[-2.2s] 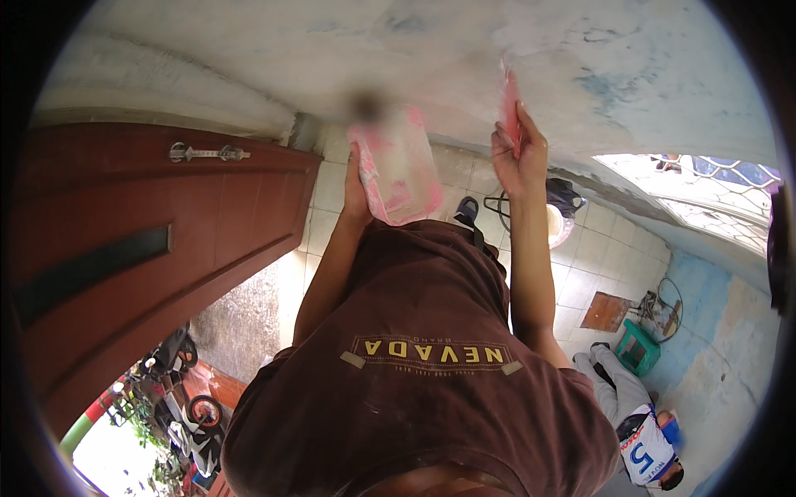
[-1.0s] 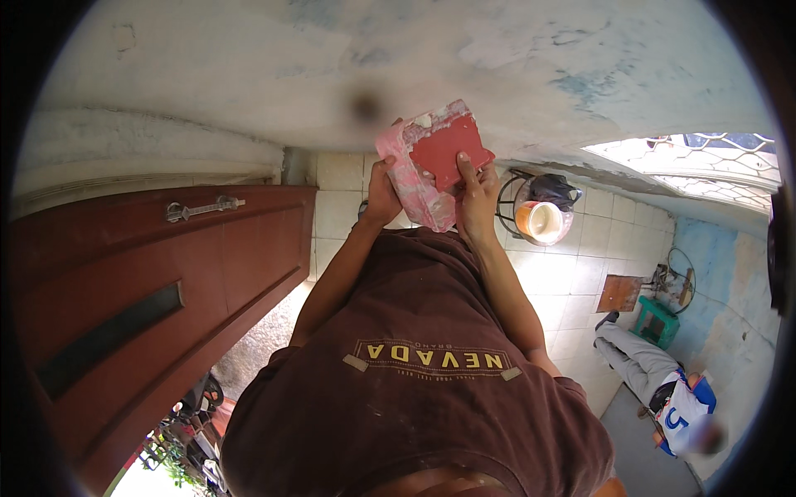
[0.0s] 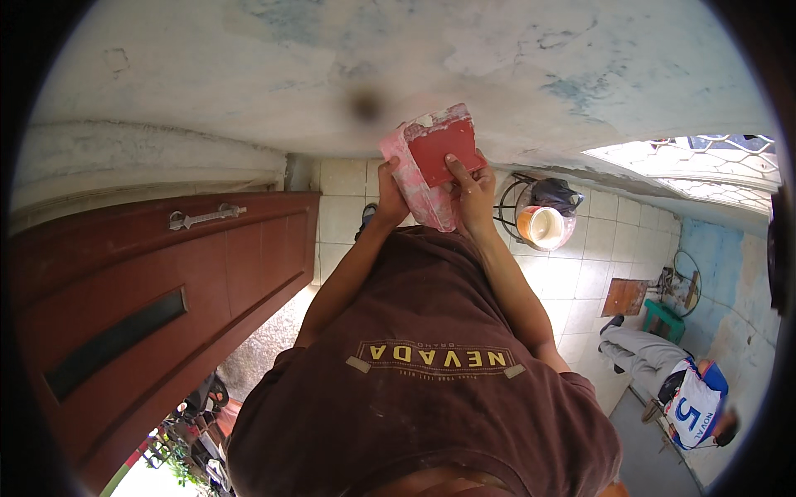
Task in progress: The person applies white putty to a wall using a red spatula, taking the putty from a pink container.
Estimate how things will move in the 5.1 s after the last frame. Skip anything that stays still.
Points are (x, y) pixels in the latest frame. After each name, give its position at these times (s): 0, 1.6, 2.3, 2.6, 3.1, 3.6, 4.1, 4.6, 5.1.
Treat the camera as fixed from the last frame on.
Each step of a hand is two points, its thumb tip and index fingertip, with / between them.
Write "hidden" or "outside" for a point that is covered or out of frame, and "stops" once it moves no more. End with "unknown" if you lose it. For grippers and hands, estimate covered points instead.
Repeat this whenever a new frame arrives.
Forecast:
pink plastic container: (418, 183) (423, 188) (427, 184) (428, 182) (425, 180) (406, 172) (401, 165) (407, 162) (387, 165)
red spatula: (444, 145) (446, 149) (458, 143) (455, 144) (447, 150) (459, 149) (492, 106) (525, 75) (494, 92)
left hand: (390, 155)/(420, 140) (394, 154)/(424, 142) (388, 154)/(423, 151) (392, 152)/(425, 150) (399, 147)/(431, 143) (367, 152)/(395, 143) (363, 147)/(392, 135) (372, 140)/(404, 131) (349, 146)/(380, 135)
right hand: (452, 157)/(454, 145) (453, 166)/(459, 167) (463, 157)/(463, 140) (460, 159)/(460, 143) (452, 163)/(450, 150) (477, 158)/(476, 145) (507, 109)/(501, 104) (554, 78)/(541, 76) (497, 89)/(504, 89)

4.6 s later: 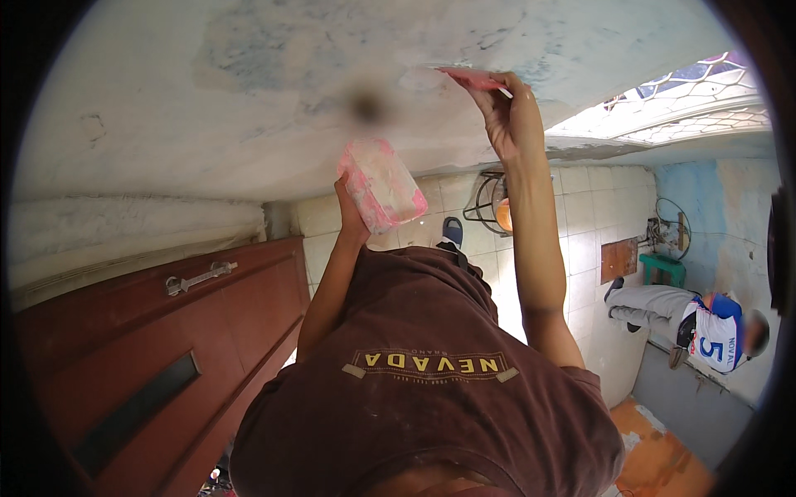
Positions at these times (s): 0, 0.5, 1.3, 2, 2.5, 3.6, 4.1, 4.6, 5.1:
pink plastic container: (382, 185) (363, 192) (324, 206) (322, 197) (334, 194) (329, 188) stops
red spatula: (473, 78) (448, 100) (438, 79) (407, 105) (454, 114) (446, 134) (444, 111) (471, 144) (391, 97)
left hand: (345, 171)/(372, 156) (325, 181)/(351, 165) (290, 184)/(321, 174) (286, 186)/(311, 171) (298, 183)/(322, 165) (297, 174)/(324, 161) stops
right hand: (499, 74)/(487, 76) (449, 97)/(456, 95) (421, 93)/(431, 81) (404, 105)/(409, 100) (453, 116)/(459, 105) (454, 137)/(448, 133) (450, 110)/(444, 105) (479, 144)/(476, 139) (392, 111)/(391, 104)

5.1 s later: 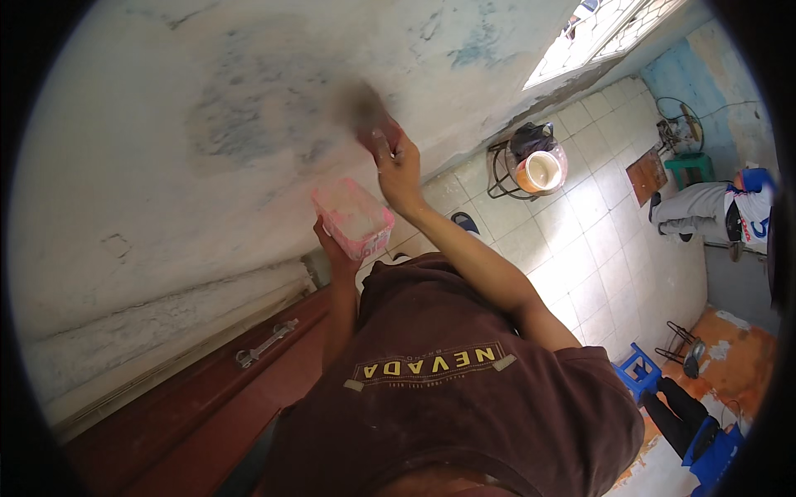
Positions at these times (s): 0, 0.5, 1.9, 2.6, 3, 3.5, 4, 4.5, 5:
pink plastic container: (353, 219) (347, 223) (330, 250) (323, 253) (324, 251) (330, 244) (322, 255) (326, 247) (340, 241)
red spatula: (372, 118) (401, 74) (386, 98) (429, 46) (409, 74) (417, 127) (517, 71) (388, 116) (361, 80)
left hand: (320, 216)/(342, 197) (315, 225)/(332, 202) (297, 254)/(309, 231) (290, 251)/(309, 231) (291, 249)/(309, 230) (295, 242)/(315, 222) (291, 254)/(307, 233) (295, 246)/(315, 227) (307, 240)/(328, 219)
right hand: (378, 130)/(374, 124) (387, 103)/(404, 67) (384, 94)/(381, 90) (447, 32)/(441, 35) (404, 103)/(409, 70) (425, 117)/(419, 116) (518, 71)/(520, 65) (396, 126)/(398, 105) (362, 119)/(360, 83)

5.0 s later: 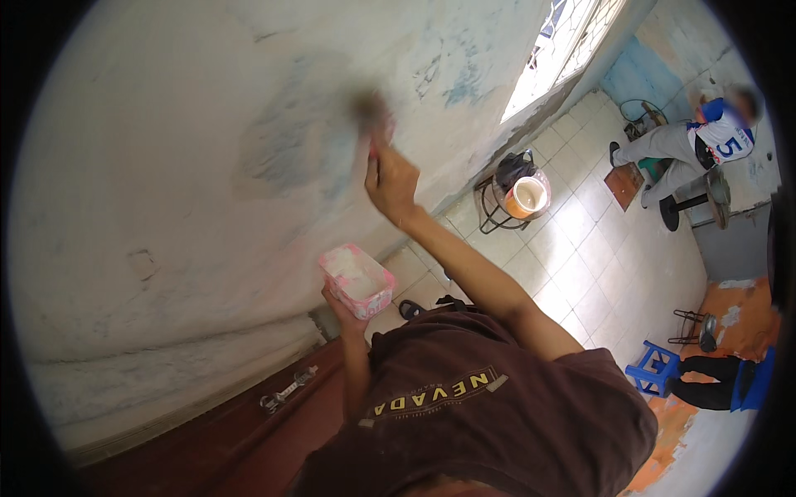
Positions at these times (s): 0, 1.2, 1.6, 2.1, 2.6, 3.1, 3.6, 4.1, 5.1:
pink plastic container: (357, 280) (409, 229) (437, 227) (435, 238) (447, 229) (447, 238) (441, 243) stops
red spatula: (376, 121) (456, 154) (468, 179) (474, 185) (464, 195) (456, 209) (444, 218) (462, 205) (448, 227)
left hand: (325, 280)/(342, 260) (372, 235)/(391, 213) (401, 231)/(410, 210) (397, 254)/(401, 225) (417, 237)/(424, 212) (419, 243)/(426, 219) (413, 250)/(418, 226) (407, 258)/(407, 229) (408, 258)/(409, 231)
right hand: (378, 155)/(376, 122) (475, 138)/(459, 138) (475, 172)/(468, 174) (477, 180)/(473, 178) (470, 196)/(470, 192) (462, 211)/(460, 202) (451, 222)/(448, 211) (462, 202)/(460, 192) (454, 232)/(449, 220)

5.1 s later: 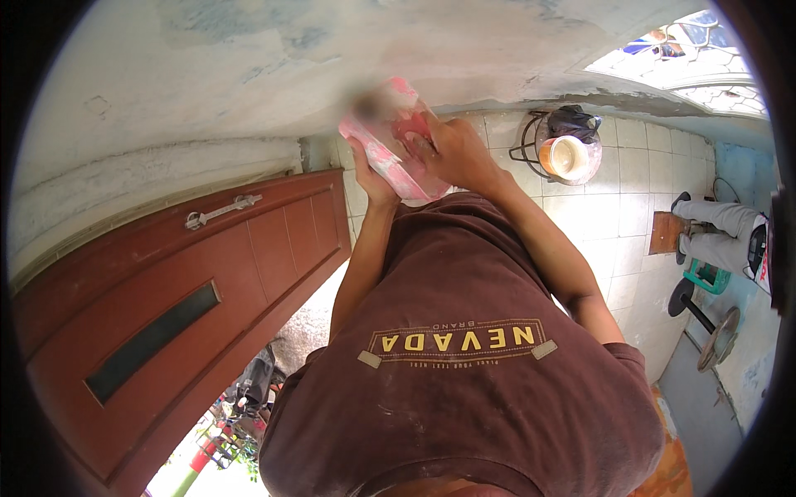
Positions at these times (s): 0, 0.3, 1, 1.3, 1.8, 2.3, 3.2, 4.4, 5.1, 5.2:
pink plastic container: (393, 142) (391, 136) (370, 136) (347, 129) (295, 157) (295, 146) (344, 165) (448, 239) (435, 135) (431, 126)
red spatula: (412, 129) (423, 136) (462, 64) (458, 38) outside (379, 29) outside (475, 238) (463, 146) (456, 137)
left hand: (347, 139)/(373, 111) (345, 136)/(370, 107) (322, 142)/(349, 114) (303, 133)/(330, 107) (258, 154)/(282, 130) (258, 144)/(282, 121) (306, 182)/(320, 149) (402, 262)/(412, 215) (395, 176)/(397, 117) (390, 164)/(398, 109)
right hand: (414, 138)/(420, 122) (427, 125)/(432, 113) (488, 66)/(477, 53) (481, 45)/(475, 32) outside (391, 46)/(376, 7) outside (482, 247)/(476, 228) (467, 154)/(460, 131) (465, 147)/(457, 122)

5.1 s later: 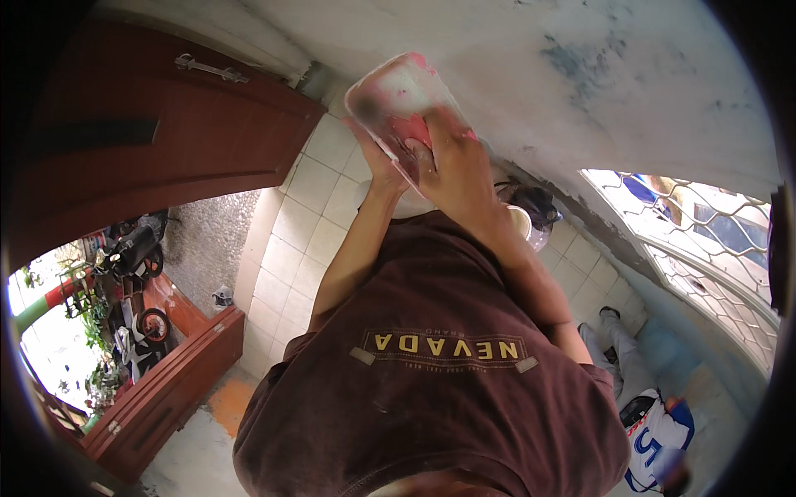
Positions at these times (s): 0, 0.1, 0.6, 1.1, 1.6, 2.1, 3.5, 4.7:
pink plastic container: (403, 114) (406, 107) (381, 97) (349, 100) (394, 103) (381, 102) hidden (382, 120)
red spatula: (414, 133) (416, 125) (469, 85) (437, 41) outside outside outside (436, 96)
left hand: (348, 120)/(388, 83) (352, 110)/(394, 79) (325, 86)/(365, 70) (298, 98)/(335, 78) (342, 97)/(378, 79) (332, 99)/(370, 77) unknown
right hand: (414, 141)/(421, 120) (418, 137)/(425, 114) (490, 84)/(484, 77) (457, 43)/(445, 36) (623, 21)/outside (523, 11)/outside outside (444, 139)/(449, 102)

